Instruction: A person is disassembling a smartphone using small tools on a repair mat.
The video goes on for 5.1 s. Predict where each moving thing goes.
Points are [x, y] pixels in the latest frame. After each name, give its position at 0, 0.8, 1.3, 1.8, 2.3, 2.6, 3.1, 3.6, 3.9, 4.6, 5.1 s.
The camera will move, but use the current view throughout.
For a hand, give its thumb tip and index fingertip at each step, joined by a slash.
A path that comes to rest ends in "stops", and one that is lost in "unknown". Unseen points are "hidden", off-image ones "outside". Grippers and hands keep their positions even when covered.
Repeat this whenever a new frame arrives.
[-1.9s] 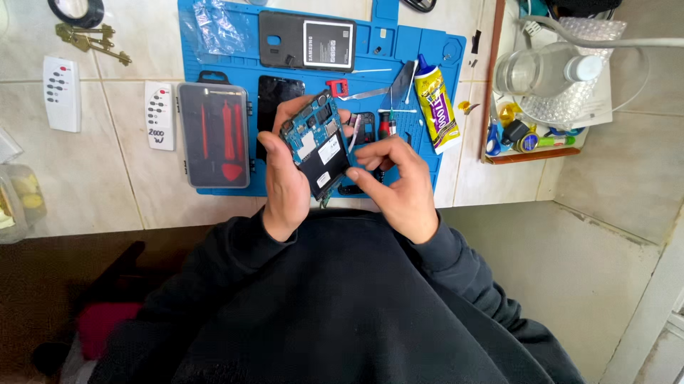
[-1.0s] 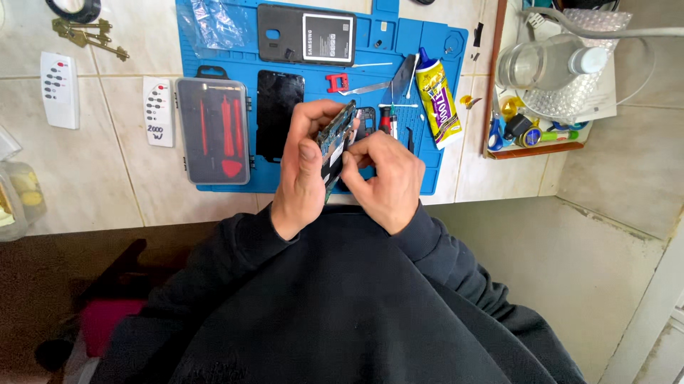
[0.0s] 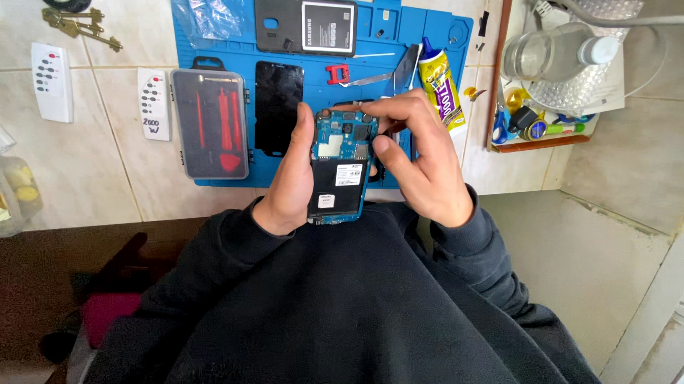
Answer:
black smartphone chassis with white labels: [341, 176] [341, 178] [287, 144] [267, 125] [272, 127] [308, 139] [305, 139] [307, 138] [310, 137] [322, 113] [328, 115]
blue phone motherboard: [344, 137] [344, 131] [278, 102] [252, 84] [258, 86] [301, 95] [289, 93] [292, 91] [295, 89] [315, 70] [324, 78]
red and black screwdriver: [387, 122] [387, 122] [387, 122] [391, 135] [401, 144] [451, 139] [459, 132] [448, 144] [450, 164] hidden [379, 244]
left hand: [312, 106]/[367, 102] [304, 106]/[370, 117] [222, 93]/[309, 100] [205, 84]/[285, 73] [211, 92]/[284, 73] [257, 99]/[326, 82] [246, 97]/[318, 76] [249, 95]/[319, 82] [256, 90]/[324, 75] [280, 67]/[336, 60] [302, 73]/[357, 77]
right hand: [386, 135]/[367, 106] [361, 138]/[368, 112] [386, 143]/[399, 142] [387, 159]/[399, 146] [405, 175]/[399, 140] [411, 186]/[408, 163] [412, 171]/[513, 96] [415, 165]/[537, 122] [420, 152]/[553, 124] [395, 176]/[446, 175] [408, 174]/[395, 161]

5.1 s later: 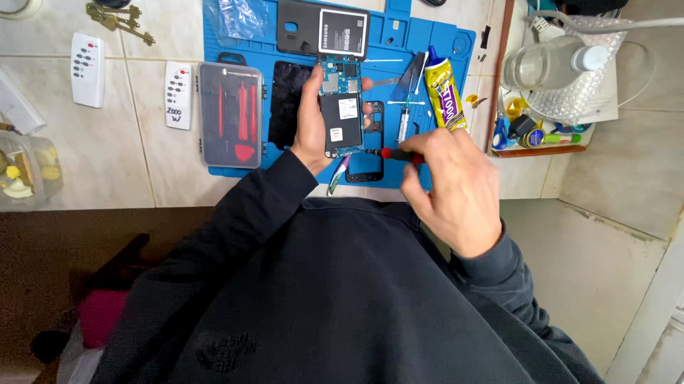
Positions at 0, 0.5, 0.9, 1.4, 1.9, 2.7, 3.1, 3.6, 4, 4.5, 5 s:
black smartphone chassis with white labels: [341, 111] [338, 113] [336, 111] [334, 112] [333, 111] [332, 112] [332, 114] [333, 114] [332, 113] [328, 128] [331, 126]
blue phone motherboard: [340, 77] [337, 79] [333, 76] [334, 78] [332, 78] [332, 79] [332, 81] [332, 80] [330, 78] [331, 99] [338, 115]
red and black screwdriver: [398, 155] [393, 153] [399, 158] [397, 159] [399, 157] [398, 154] [396, 158] [402, 156] [412, 155] [429, 107] [408, 102]
left hand: [321, 71]/[369, 78] [315, 72]/[358, 76] [312, 71]/[360, 80] [315, 72]/[355, 75] [314, 75]/[350, 71] [313, 73]/[346, 74] [314, 75]/[345, 74] [314, 73]/[347, 75] [311, 72]/[348, 73] [311, 89]/[339, 87] [342, 126]/[331, 78]
right hand: [414, 163]/[403, 150] [412, 144]/[411, 151] [414, 166]/[408, 142] [408, 170]/[410, 144] [408, 173]/[409, 146] [406, 171]/[417, 131] [412, 153]/[413, 144] [415, 162]/[418, 149] [425, 158]/[430, 154] [456, 117]/[453, 111] [442, 108]/[437, 107]

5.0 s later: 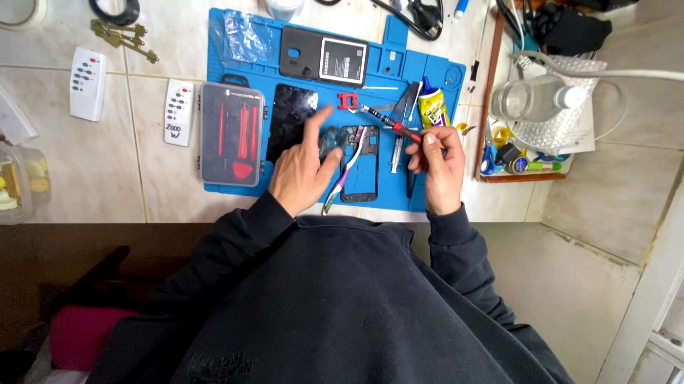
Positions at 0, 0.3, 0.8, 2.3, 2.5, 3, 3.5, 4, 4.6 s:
black smartphone chassis with white labels: [327, 149] [339, 153] [331, 170] [329, 171] [332, 169] [332, 176] [351, 166] [350, 158] [352, 166]
blue phone motherboard: [335, 139] [344, 144] [346, 148] [341, 149] [342, 150] [344, 153] [359, 132] [355, 122] [372, 135]
red and black screwdriver: [401, 128] [397, 129] [402, 135] [427, 145] [422, 153] [408, 152] hidden hidden hidden
left hand: [338, 149]/[329, 103] [346, 158]/[342, 128] [350, 125]/[352, 111] [332, 159]/[330, 131] [340, 169]/[331, 123] [337, 163]/[331, 132] [341, 137]/[339, 106] [323, 103]/[374, 112] [341, 134]/[371, 107]
right hand: [433, 135]/[428, 133] [431, 133]/[425, 134] [430, 135]/[426, 137] [410, 160]/[428, 166] [397, 169]/[413, 174] [393, 177]/[400, 172] [368, 162]/[381, 143] [373, 150]/[381, 135] [378, 143]/[412, 106]

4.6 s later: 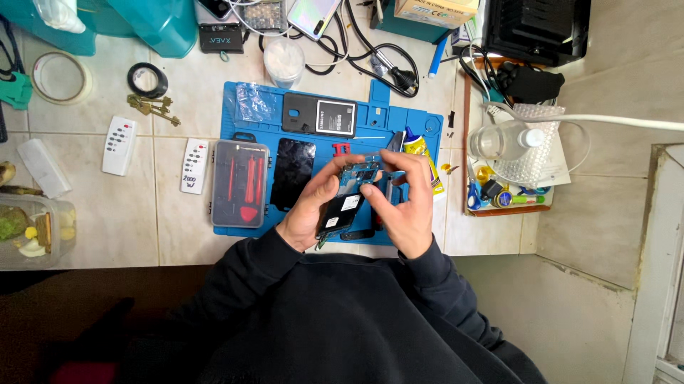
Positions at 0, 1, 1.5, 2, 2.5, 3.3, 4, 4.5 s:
black smartphone chassis with white labels: [344, 203] [338, 210] [338, 212] [336, 215] [342, 215] [343, 214] [337, 186] [319, 187]
blue phone motherboard: [360, 176] [358, 185] [359, 185] [359, 188] [363, 194] [364, 201] [389, 182] [401, 170]
left hand: [334, 176]/[360, 153] [352, 187]/[361, 157] [352, 190]/[361, 160] [354, 193]/[361, 166] [357, 190]/[368, 172] [355, 188]/[370, 176] [336, 149]/[363, 157] [306, 154]/[345, 153]
right hand: [367, 183]/[393, 151] [353, 193]/[364, 170] [354, 195]/[374, 190] [353, 200]/[368, 184] [360, 202]/[374, 184] [371, 209]/[381, 195] [397, 186]/[409, 169] [413, 162]/[423, 154]

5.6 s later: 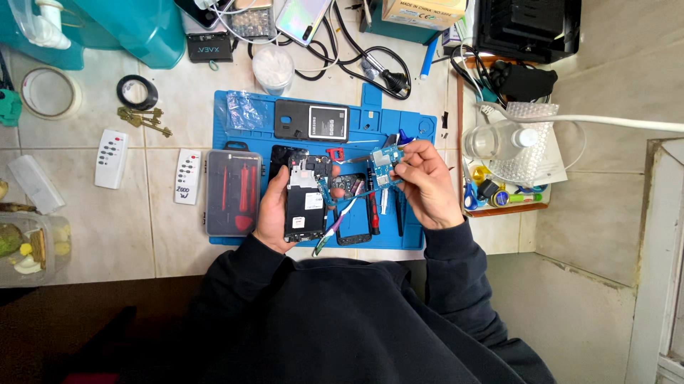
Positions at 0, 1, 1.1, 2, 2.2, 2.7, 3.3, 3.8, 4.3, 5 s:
black smartphone chassis with white labels: [308, 196] [326, 196] [329, 195] [329, 207] [319, 223] stops
blue phone motherboard: [385, 167] [398, 175] [386, 182] [371, 188] [370, 175] [354, 176] [354, 182] [351, 183] [356, 184] [358, 186]
left hand: [283, 165]/[322, 157] [328, 193]/[318, 163] [336, 197]/[325, 165] [334, 192]/[338, 174] [348, 194]/[342, 160] [356, 203]/[353, 158] [340, 184]/[351, 178] [345, 189]/[346, 182] [341, 193]/[351, 184] [345, 203]/[352, 189]
right hand: [398, 167]/[407, 150] [417, 165]/[431, 153] [406, 171]/[423, 161] [393, 174]/[409, 167] [390, 171]/[406, 172] [390, 183]/[404, 179] [365, 180]/[378, 175] [361, 183]/[372, 179] [358, 186]/[375, 181] [355, 189]/[377, 180]

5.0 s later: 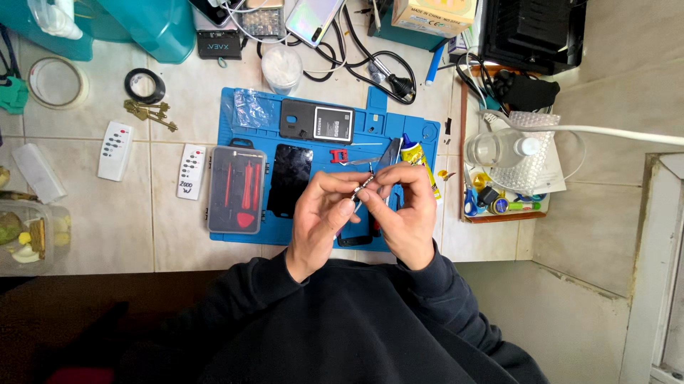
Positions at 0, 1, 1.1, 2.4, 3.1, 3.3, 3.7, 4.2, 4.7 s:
blue phone motherboard: [362, 187] [361, 189] [357, 187] [355, 208] [340, 192] [344, 192] [353, 203] [351, 207] [338, 211]
left hand: [349, 203]/[356, 189] [351, 203]/[352, 191] [342, 193]/[346, 188] [336, 206]/[337, 215] [317, 188]/[320, 194] [322, 190]/[325, 194] [347, 220]/[342, 206] [341, 218]/[339, 214] [299, 211]/[340, 207]
right hand: [359, 189]/[381, 181] [368, 193]/[383, 187] [379, 188]/[389, 182] [376, 207]/[377, 190] [406, 192]/[404, 177] [390, 189]/[397, 179] [367, 198]/[374, 190] [356, 213]/[360, 210] [352, 212]/[359, 207]

